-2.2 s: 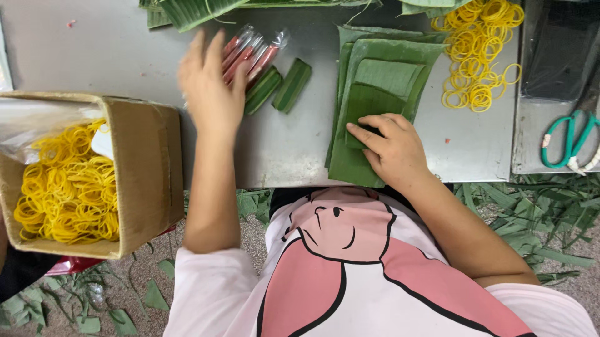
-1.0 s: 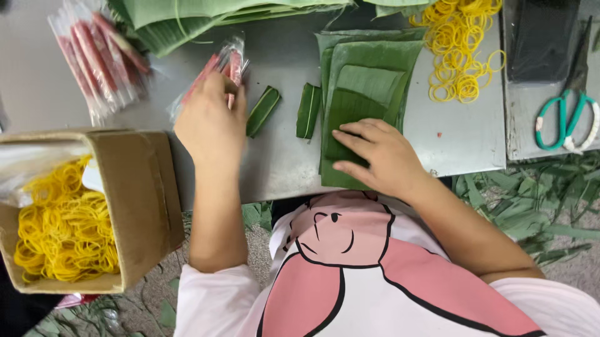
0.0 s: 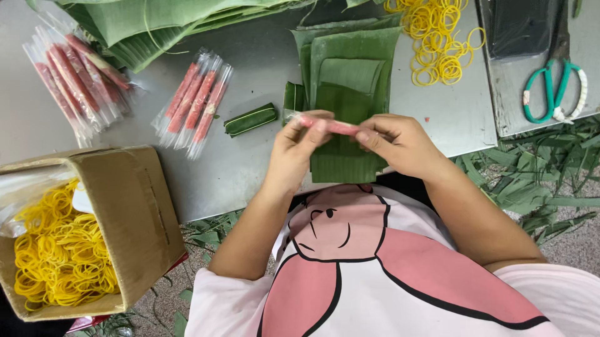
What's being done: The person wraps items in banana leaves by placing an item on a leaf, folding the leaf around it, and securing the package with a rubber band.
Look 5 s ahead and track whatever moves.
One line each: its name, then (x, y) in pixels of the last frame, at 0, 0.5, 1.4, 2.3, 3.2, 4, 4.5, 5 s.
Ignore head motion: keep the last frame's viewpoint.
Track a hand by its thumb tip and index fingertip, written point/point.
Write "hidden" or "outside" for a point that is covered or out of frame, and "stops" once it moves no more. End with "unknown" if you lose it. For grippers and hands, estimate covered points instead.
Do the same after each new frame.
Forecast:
pink meat stick in plastic: (330, 125) (334, 137) hidden hidden hidden hidden hidden hidden
small pale banana leaf piece: (350, 75) (350, 75) (339, 81) (339, 114) hidden hidden hidden hidden
banana leaf wrapper: (348, 103) (348, 103) (348, 103) (344, 101) (345, 117) (340, 89) (335, 49) (344, 96)
left hand: (320, 124)/(326, 116) (310, 134)/(301, 137) (330, 141)/(330, 123) (330, 171)/(338, 158) (337, 126)/(332, 116) (331, 103)/(332, 81) (329, 67)/(330, 26) (345, 113)/(348, 74)
right hand: (361, 139)/(358, 139) (359, 139)/(370, 148) (348, 142)/(347, 122) (353, 168)/(347, 137) (349, 136)/(349, 113) (351, 101)/(347, 74) (343, 65)/(343, 32) (365, 107)/(371, 54)

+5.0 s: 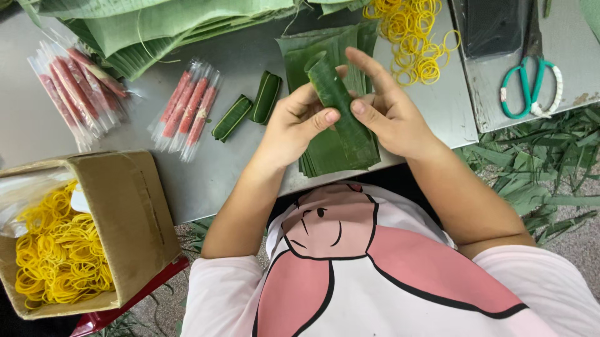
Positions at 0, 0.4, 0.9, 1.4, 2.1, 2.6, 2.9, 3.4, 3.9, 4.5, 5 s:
banana leaf wrapper: (333, 95) (343, 132) (345, 123) (352, 156) (381, 151) (368, 144) (353, 126) (362, 142) (335, 127) (333, 138) (331, 163)
yellow rubber band: (451, 40) (451, 40) (451, 40) (451, 40) (451, 40) (456, 44) (444, 45) (376, 98) (355, 117) (330, 139) (320, 164)
left hand: (334, 112)/(336, 74) (341, 133)/(342, 100) (342, 155)/(345, 101) (339, 153)/(373, 148) (369, 161)/(381, 112) (377, 171)/(351, 105) (361, 166)/(336, 92) (355, 180)/(342, 98) (322, 146)/(337, 92) (365, 170)/(307, 102) (340, 210)/(335, 124)
right hand: (352, 106)/(356, 53) (348, 168)/(342, 117) (348, 160)/(341, 110) (351, 154)/(352, 142) (393, 120)/(384, 114) (457, 61)/(456, 45) (448, 52)/(452, 50) (392, 95)/(388, 110) (346, 169)/(352, 159) (364, 151)/(337, 122) (358, 131)/(337, 132)

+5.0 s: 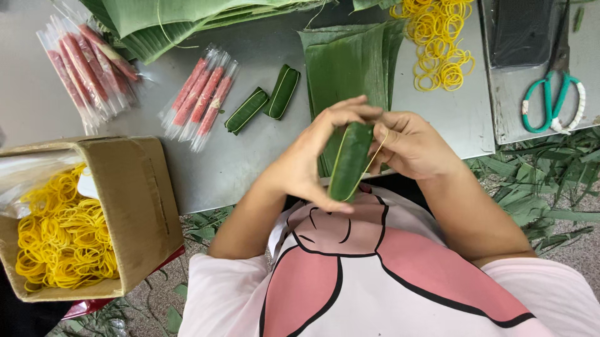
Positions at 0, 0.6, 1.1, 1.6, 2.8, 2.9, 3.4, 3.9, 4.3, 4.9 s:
banded banana leaf packet: (247, 110) (230, 101) (227, 97) (223, 99) stops
banded banana leaf packet: (282, 92) (246, 106) (240, 101) stops
banana leaf wrapper: (350, 161) (276, 92) (263, 101) stops
yellow rubber band: (339, 161) (279, 80) (262, 101) stops
long ribbed banana leaf: hidden hidden hidden (155, 54) (246, 105) (257, 112) (123, 278) (85, 125) (180, 87) (312, 60)
broad pale banana leaf: hidden hidden hidden hidden (277, 63) (253, 56) outside (247, 16) outside outside
thin banana leaf strip: hidden hidden hidden hidden hidden hidden hidden (291, 239) (333, 191) hidden
left hand: (355, 208)/(360, 122) (251, 141)/(249, 102) (276, 117)/(241, 80) (99, 69)/(157, 36) (207, 67)/(215, 50) (207, 68)/(218, 50) (31, 169)/(40, 154) (53, 122)/(63, 97) (121, 67)/(140, 42) (310, 75)/(345, 49)
right hand: (378, 131)/(354, 131) (283, 117)/(274, 89) unknown

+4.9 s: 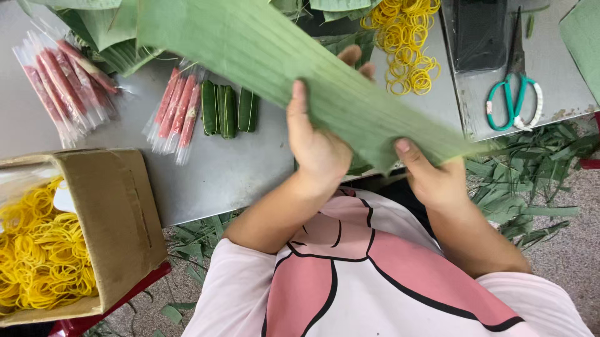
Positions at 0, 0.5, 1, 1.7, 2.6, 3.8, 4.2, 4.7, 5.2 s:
long ribbed banana leaf: (300, 70) (289, 79) (443, 101) (366, 204) (412, 102) (467, 179) (416, 178) (342, 102) (349, 106)
teal-handled scissors: (515, 77) (515, 77) (515, 77) (515, 77) (437, 197) (519, 180) (561, 85) stops
pink meat stick in plastic: (168, 96) (168, 96) (168, 96) (168, 96) (168, 96) (168, 96) (168, 96) (189, 87) (254, 121)
left hand: (299, 84)/(331, 59) (304, 79)/(318, 58) (369, 173)/(389, 151) (397, 180)/(394, 166) (415, 120)/(411, 104) (441, 190)/(461, 166) (388, 182)/(400, 156) (188, 95)/(177, 90) (266, 122)/(256, 107)
right hand: (405, 148)/(409, 122) (427, 161)/(418, 163) (453, 156)/(440, 143) (393, 163)/(412, 147) (448, 216)/(422, 190) (499, 186)/(511, 187) (450, 157)/(442, 132) (342, 146)/(325, 133) (342, 154)/(336, 117)

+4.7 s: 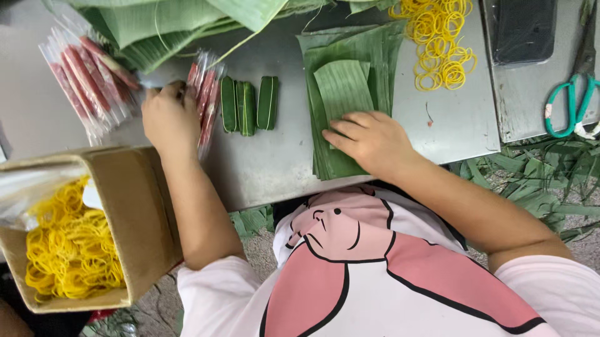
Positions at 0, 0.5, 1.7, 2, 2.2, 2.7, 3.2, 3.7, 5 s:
pink meat stick in plastic: (191, 82) (250, 120) hidden hidden hidden hidden hidden hidden hidden
banana leaf wrapper: (349, 101) (349, 101) (349, 101) (349, 101) (349, 101) (357, 100) (356, 122) (349, 123) (344, 80)
left hand: (191, 91)/(180, 86) (262, 120)/(252, 105) (341, 127)/(338, 115) (345, 127)/(344, 111) (342, 112)/(340, 99) (322, 172)/(336, 157) (343, 135)/(341, 124) (345, 134)/(341, 117) (334, 95)/(331, 74)
right hand: (344, 144)/(326, 131) (342, 154)/(337, 115) (362, 131)/(363, 117) (362, 130)/(362, 111) (361, 115)/(360, 100) (362, 123)/(357, 111) (368, 136)/(364, 118) (359, 134)/(357, 113) (357, 97)/(347, 76)

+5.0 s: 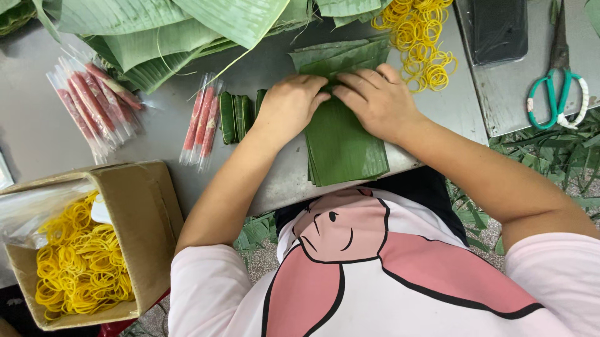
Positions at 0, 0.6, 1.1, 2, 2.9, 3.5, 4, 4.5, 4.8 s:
banana leaf wrapper: (332, 86) (325, 86) (352, 120) (349, 143) (376, 148) (346, 138) (355, 133) (363, 145) (343, 115)
yellow rubber band: hidden hidden hidden hidden hidden hidden (441, 43) (375, 107) (336, 117)
left hand: (326, 102)/(321, 82) (343, 103)/(335, 75) (356, 141)/(348, 84) (334, 144)/(374, 129) (366, 179)/(371, 114) (358, 174)/(331, 99) (363, 174)/(342, 97) (361, 182)/(351, 100) (347, 155)/(333, 79)
right hand: (348, 101)/(336, 82) (347, 109)/(348, 65) (356, 165)/(349, 106) (352, 146)/(352, 131) (381, 120)/(373, 117) (472, 56)/(485, 37) (431, 56)/(432, 53) (397, 109)/(389, 116) (353, 154)/(366, 152)

